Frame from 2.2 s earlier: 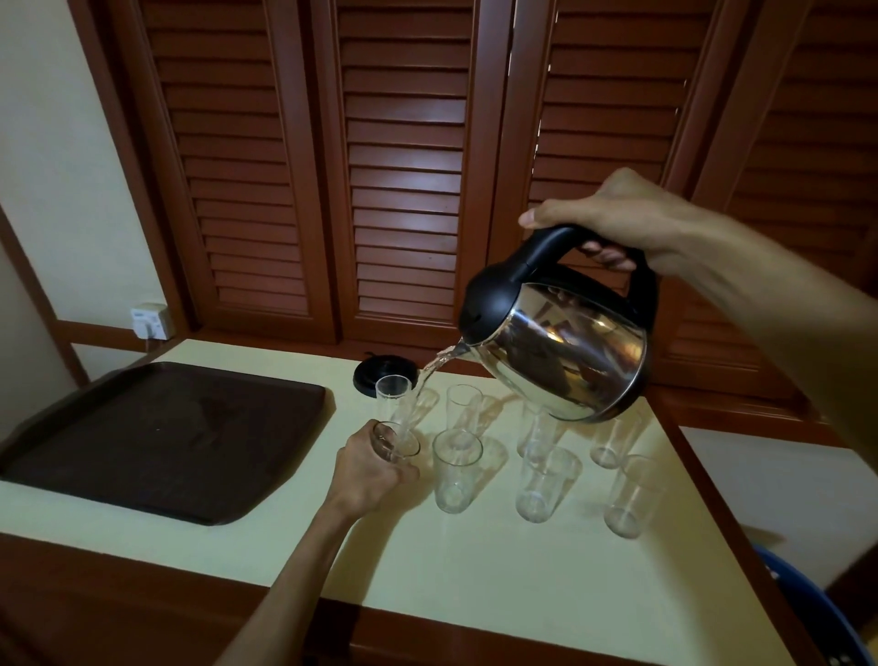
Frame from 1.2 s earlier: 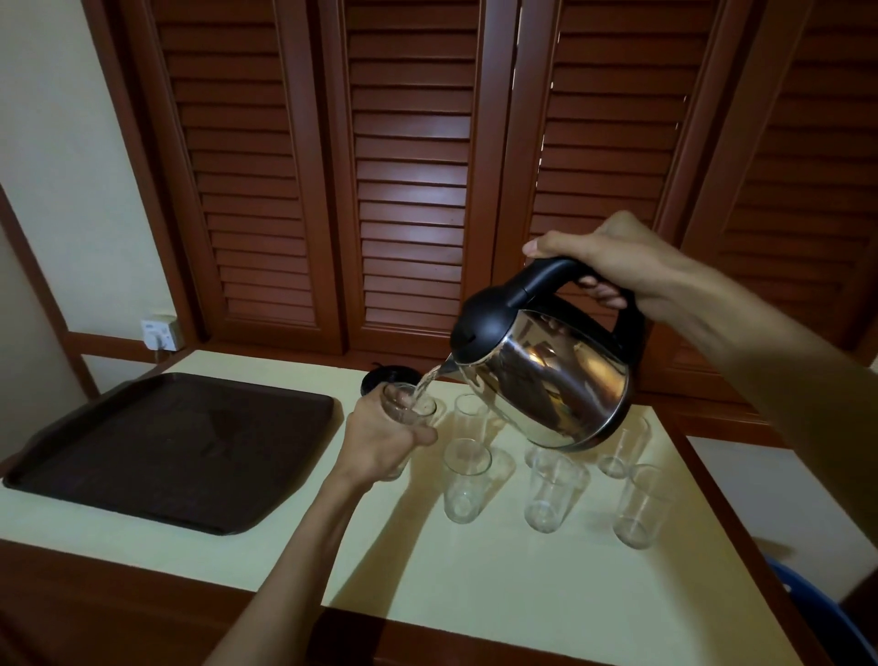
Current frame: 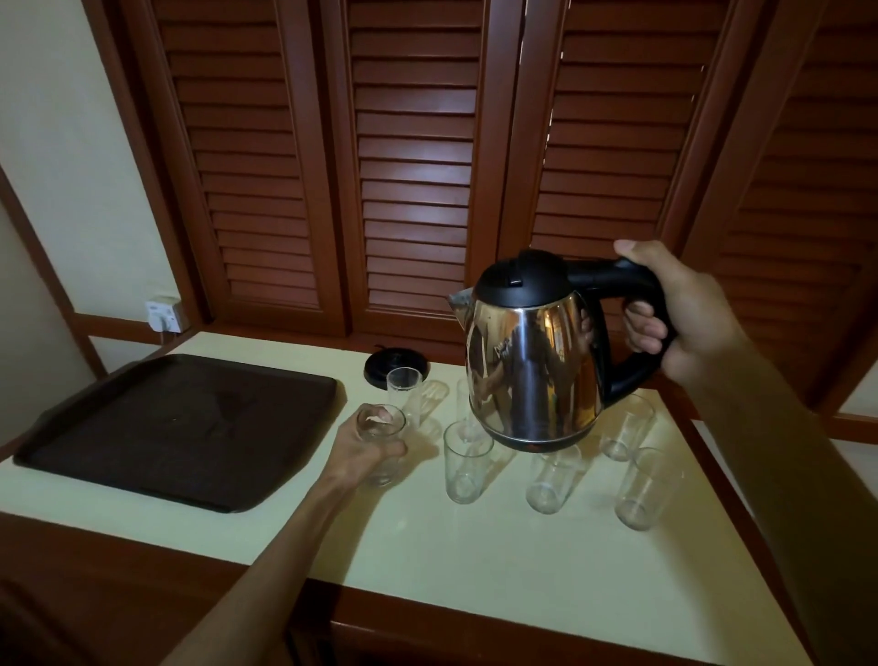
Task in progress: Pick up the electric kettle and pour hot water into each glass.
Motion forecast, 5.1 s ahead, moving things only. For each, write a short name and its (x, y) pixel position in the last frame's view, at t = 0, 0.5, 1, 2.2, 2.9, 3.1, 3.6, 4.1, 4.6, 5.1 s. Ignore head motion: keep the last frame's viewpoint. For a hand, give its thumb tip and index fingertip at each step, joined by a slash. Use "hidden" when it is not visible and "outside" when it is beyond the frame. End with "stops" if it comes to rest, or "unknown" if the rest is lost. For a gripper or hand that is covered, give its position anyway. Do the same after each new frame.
steel electric kettle with black handle: (535, 360) (549, 371) (574, 380) (601, 389) (619, 399) (630, 387) (648, 352) (651, 352) (647, 365) (618, 368)
wide clear drinking glass: (466, 461) (466, 461) (466, 461) (467, 416) (470, 435) (463, 445) (446, 459) (446, 464) (463, 439) (479, 396)
left hand: (405, 457)/(393, 428) (411, 457)/(394, 430) (474, 436)/(431, 359) (498, 438)/(471, 408) (493, 465)/(472, 432) (491, 474)/(468, 441) (475, 488)/(450, 462) (475, 495)/(448, 465) (484, 470)/(465, 437) (505, 413)/(494, 383)
right hand: (622, 243)/(609, 259) (637, 260)/(628, 286) (675, 262)/(665, 302) (641, 261)/(683, 321) (564, 276)/(607, 305) (572, 262)/(617, 291) (589, 214)/(637, 244) (593, 209)/(643, 239) (604, 222)/(650, 259) (662, 224)/(680, 269)

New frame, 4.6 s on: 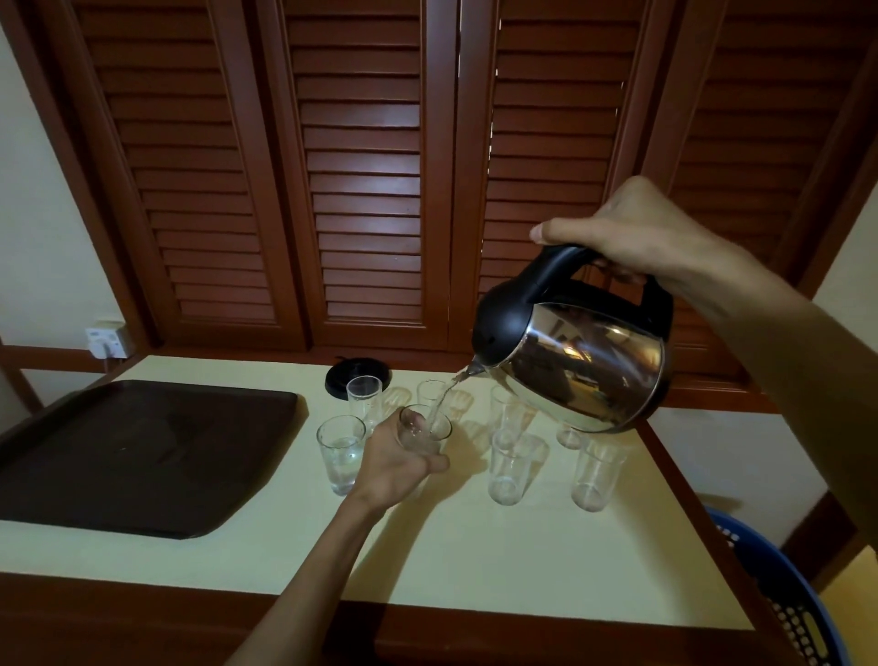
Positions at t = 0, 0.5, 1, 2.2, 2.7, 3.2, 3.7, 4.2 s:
steel electric kettle with black handle: (576, 354) (552, 359) (533, 337) (541, 363) (603, 367) (683, 366) (700, 370) (707, 382)
wide clear drinking glass: (423, 439) (434, 396) (424, 359) (422, 453) stops
slim clear drinking glass: (510, 468) (510, 468) (510, 468) (510, 468) (510, 468) (510, 468) (507, 458) (542, 430)
left hand: (444, 468)/(424, 437) (459, 411)/(447, 383) (460, 365)/(449, 347) (457, 465)/(426, 426) (469, 449)/(425, 384) (562, 449)/(510, 385) (541, 464)/(521, 453) (576, 443)/(555, 428)
right hand: (528, 227)/(572, 258) (579, 227)/(597, 266) (626, 216)/(616, 247) (635, 252)/(648, 302) (692, 258)/(705, 300) (765, 250)/(754, 281) (758, 248)/(747, 282) (682, 269)/(707, 302)

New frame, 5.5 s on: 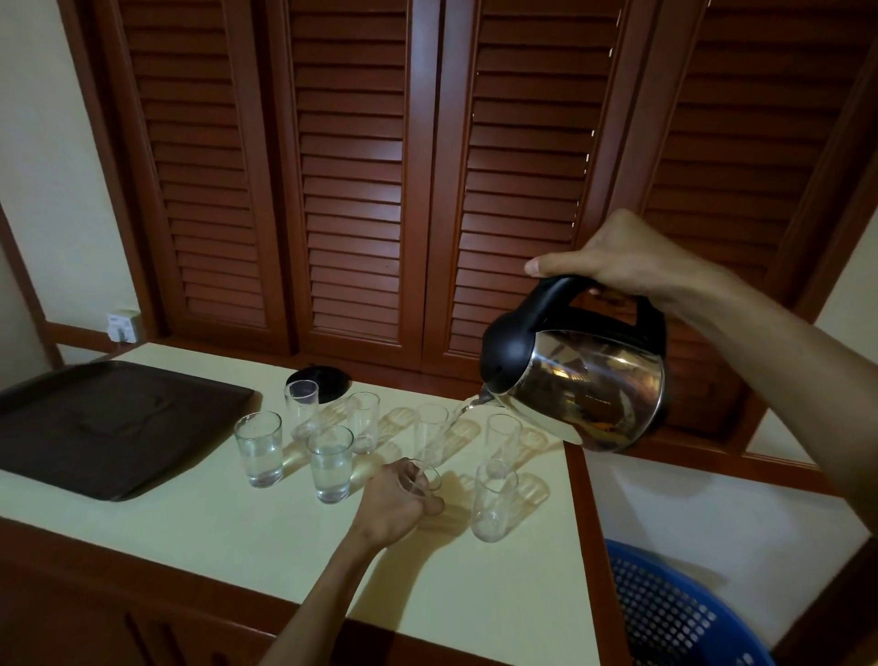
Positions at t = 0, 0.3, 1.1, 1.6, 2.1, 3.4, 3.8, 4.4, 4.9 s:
steel electric kettle with black handle: (579, 380) (572, 378) (537, 393) (546, 403) (583, 437) (602, 452) (644, 464) (668, 477) (683, 455)
slim clear drinking glass: (416, 489) (413, 487) (420, 417) (426, 421) (415, 476) hidden (416, 482) stops
slim clear drinking glass: (494, 501) (494, 501) (494, 501) (494, 501) (494, 501) (494, 501) (490, 493) (507, 495) (519, 497)
left hand: (435, 511)/(425, 494) (436, 510)/(423, 493) (453, 410)/(448, 397) (458, 412)/(447, 401) (441, 483)/(431, 465) (507, 486)/(483, 407) (533, 492)/(493, 464) (536, 520)/(516, 493) (543, 528)/(529, 502)
right hand: (524, 266)/(579, 295) (518, 264)/(569, 287) (568, 257)/(584, 297) (629, 279)/(628, 313) (674, 317)/(675, 358) (704, 352)/(706, 400) (702, 359)/(710, 402) (619, 380)/(692, 402) (609, 368)/(697, 385)

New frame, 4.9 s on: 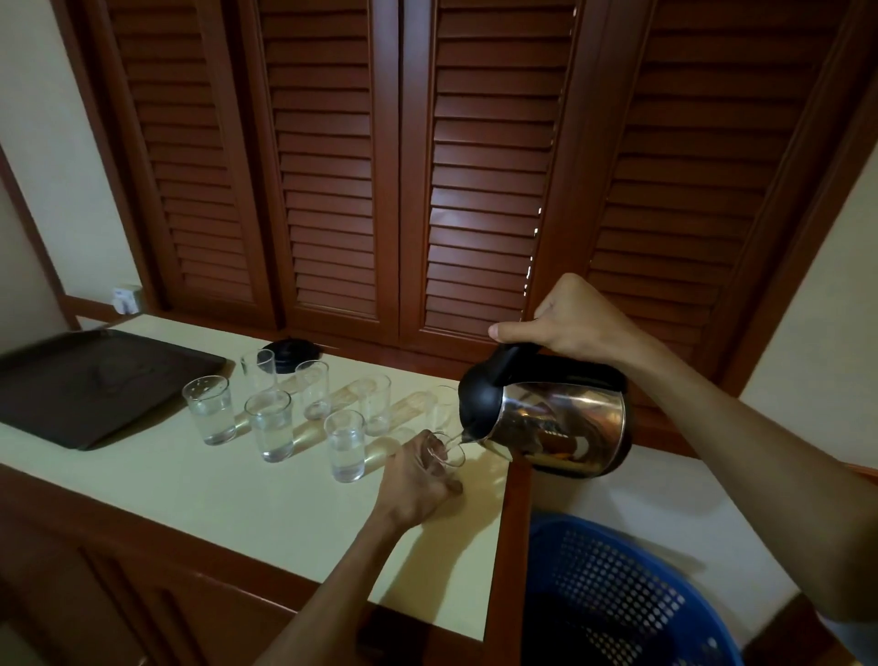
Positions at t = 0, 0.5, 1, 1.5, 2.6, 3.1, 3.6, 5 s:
steel electric kettle with black handle: (549, 419) (565, 392) (571, 380) (564, 389) (513, 412) (506, 427) (497, 410) (490, 358)
slim clear drinking glass: (438, 463) (428, 473) (422, 475) (429, 446) (419, 437) (422, 467) stops
slim clear drinking glass: (444, 408) (444, 408) (444, 408) (444, 408) (444, 408) (444, 408) (444, 408) (428, 361)
left hand: (454, 492)/(444, 466) (449, 498)/(437, 473) (444, 504)/(433, 480) (448, 473)/(437, 447) (441, 448)/(433, 423) (440, 480)/(435, 453) (437, 449)/(425, 423) (447, 370)/(432, 354)
right hand: (490, 333)/(565, 349) (503, 302)/(569, 309) (508, 286)/(580, 292) (514, 283)/(574, 312) (605, 338)/(597, 368) (589, 359)/(585, 393) (572, 352)/(570, 389) (553, 289)/(552, 323)

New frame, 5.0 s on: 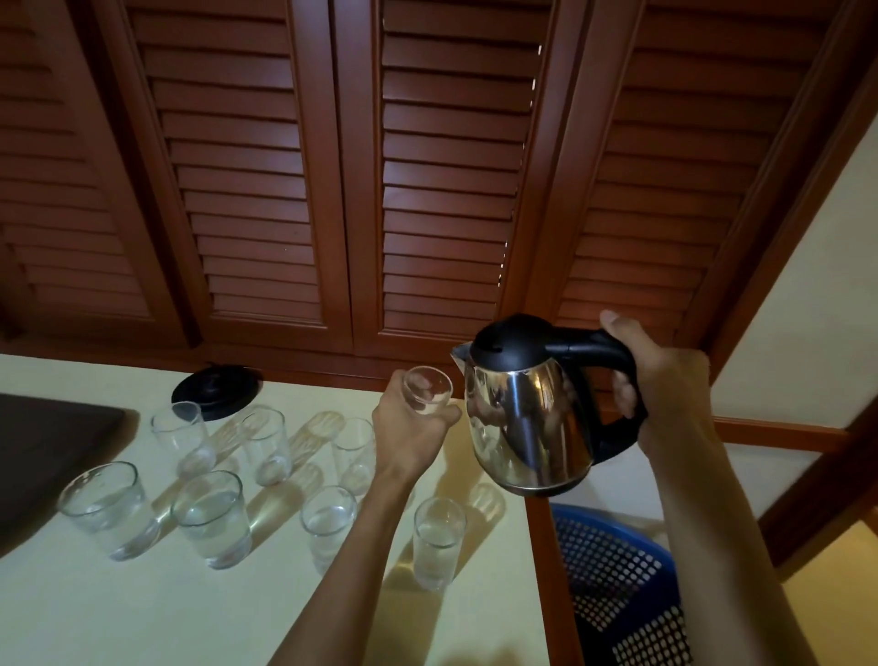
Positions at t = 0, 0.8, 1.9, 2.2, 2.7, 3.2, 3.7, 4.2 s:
steel electric kettle with black handle: (528, 411) (546, 404) (589, 325) (596, 323) (561, 357) (555, 333) (547, 410) (538, 427)
slim clear drinking glass: (425, 402) (436, 439) (425, 447) (425, 451) (424, 416) (430, 348) (436, 421) (446, 458)
left hand: (453, 413)/(430, 394) (461, 459)/(445, 433) (449, 471)/(436, 447) (449, 472)/(436, 448) (455, 432)/(450, 399) (454, 348)/(457, 313) (460, 433)/(453, 400) (464, 479)/(464, 448)
right hand: (607, 316)/(612, 363) (482, 305)/(557, 330) (515, 205)/(584, 221) (518, 202)/(591, 212) (536, 222)/(590, 268) (652, 201)/(643, 240) (663, 350)/(649, 379) (635, 367)/(636, 403)

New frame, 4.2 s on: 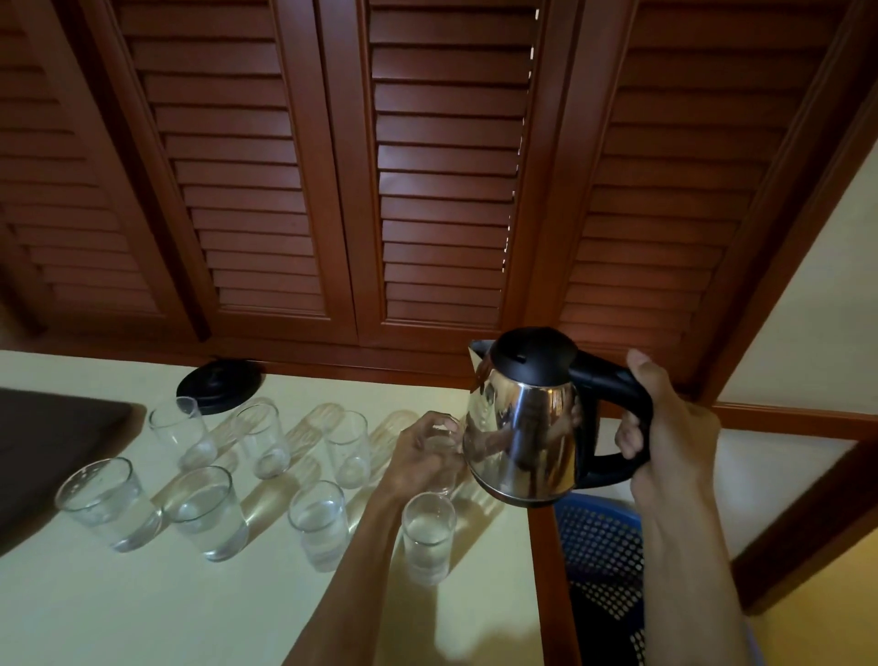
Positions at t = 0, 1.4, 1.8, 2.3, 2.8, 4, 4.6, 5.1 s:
steel electric kettle with black handle: (528, 422) (483, 365) (406, 356) (363, 326) (365, 347) (372, 332) (386, 324) (388, 326)
slim clear drinking glass: (348, 448) (348, 448) (340, 433) (294, 389) (300, 401) (314, 429) stops
left hand: (459, 473)/(458, 442) (367, 455)/(361, 397) (362, 449)/(342, 405) (321, 362)/(307, 347) (335, 416)/(323, 382) (343, 447)/(337, 426) stops
right hand: (632, 356)/(633, 396) (588, 273)/(586, 323) (505, 264)/(498, 313) (468, 228)/(457, 279) (386, 206)/(405, 263) (296, 232)/(366, 250) (307, 213)/(369, 238) (299, 210)/(364, 241)

